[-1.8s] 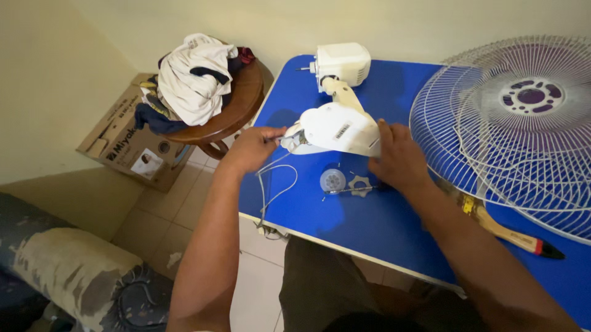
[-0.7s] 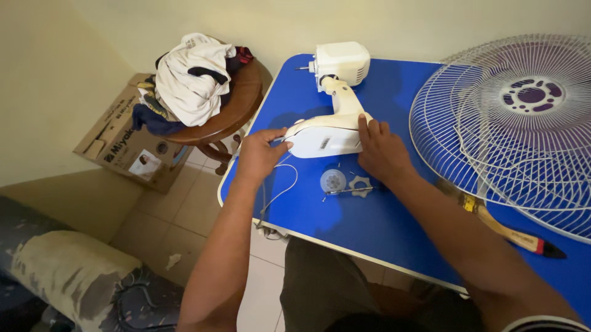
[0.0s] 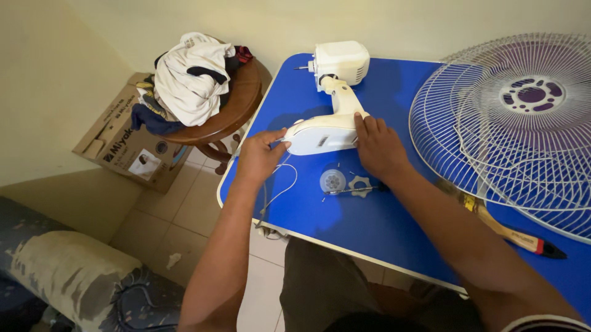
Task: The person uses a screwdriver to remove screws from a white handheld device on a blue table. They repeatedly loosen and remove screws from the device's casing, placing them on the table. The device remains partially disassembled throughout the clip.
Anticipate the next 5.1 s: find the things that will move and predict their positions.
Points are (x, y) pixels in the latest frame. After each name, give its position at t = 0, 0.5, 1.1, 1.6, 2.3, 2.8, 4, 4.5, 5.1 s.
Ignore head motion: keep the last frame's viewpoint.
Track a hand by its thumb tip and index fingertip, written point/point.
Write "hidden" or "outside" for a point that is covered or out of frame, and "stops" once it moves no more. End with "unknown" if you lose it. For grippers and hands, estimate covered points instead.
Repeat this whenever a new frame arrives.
left hand: (288, 144)/(284, 129) (293, 143)/(286, 127) (299, 145)/(293, 123) (299, 146)/(290, 122) (299, 146)/(291, 124) (300, 145)/(292, 124) (299, 147)/(293, 128) (300, 144)/(295, 127) (302, 141)/(299, 125)
right hand: (357, 143)/(359, 113) (356, 143)/(354, 116) (357, 144)/(359, 120) (325, 144)/(330, 116) (325, 139)/(332, 118) (324, 139)/(332, 118) (329, 138)/(333, 118) (327, 137)/(333, 117) (318, 137)/(317, 119)

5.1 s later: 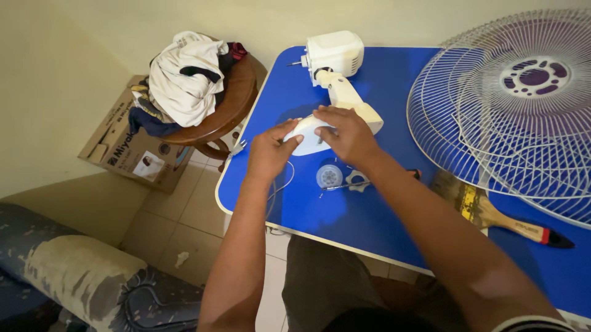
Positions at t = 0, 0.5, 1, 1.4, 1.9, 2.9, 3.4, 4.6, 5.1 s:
white base cover plate: (315, 139) (317, 139) (336, 136) (337, 136) (337, 136) (347, 132) stops
small metal screw: hidden hidden hidden hidden (337, 149) (308, 136) stops
right hand: (317, 132)/(316, 114) (317, 130)/(317, 116) (351, 158)/(355, 163) (352, 167)/(353, 166) (337, 153)/(341, 150) (308, 138)/(308, 136) stops

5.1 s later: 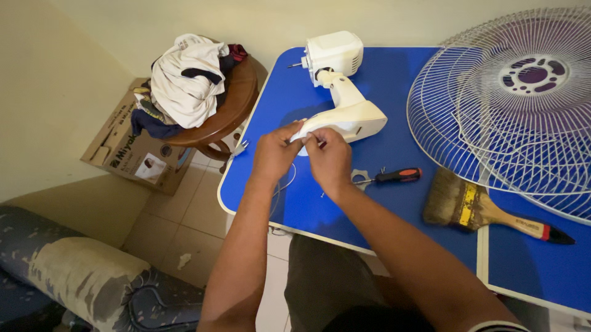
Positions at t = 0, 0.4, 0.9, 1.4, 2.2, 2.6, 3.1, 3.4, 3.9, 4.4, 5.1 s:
black and red screwdriver: (380, 178) (380, 178) (380, 178) (380, 178) (380, 178) (380, 178) (380, 178) (380, 178) (356, 184) (362, 182) (358, 167)
right hand: (307, 135)/(311, 137) (310, 136)/(311, 138) (311, 134)/(311, 138) (311, 134)/(310, 138) (310, 134)/(312, 139) (312, 132)/(312, 139) (313, 133)/(310, 141) (328, 149)/(332, 150) (368, 174)/(367, 165) (372, 185)/(372, 181) (363, 173)/(364, 167)

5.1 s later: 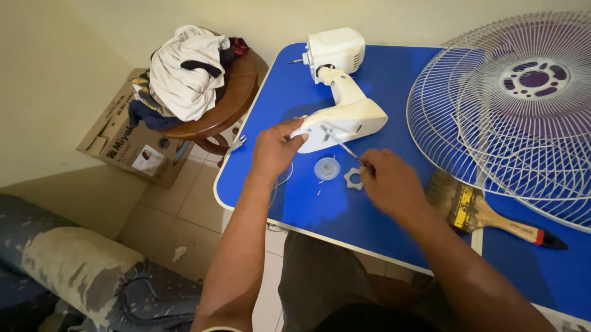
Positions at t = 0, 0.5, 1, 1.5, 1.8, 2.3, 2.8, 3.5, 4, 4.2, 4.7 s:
black and red screwdriver: (365, 164) (355, 177) (353, 175) (354, 175) (353, 176) (353, 178) (353, 177) (351, 178) (352, 177) (352, 178) (345, 188)
right hand: (364, 171)/(364, 165) (348, 177)/(351, 174) (348, 176)/(350, 175) (347, 177)/(350, 174) (347, 176)/(349, 175) (346, 178)/(347, 175) (346, 177)/(348, 175) (344, 178)/(347, 177) (345, 176)/(347, 176) (344, 177)/(347, 176) (334, 189)/(339, 179)

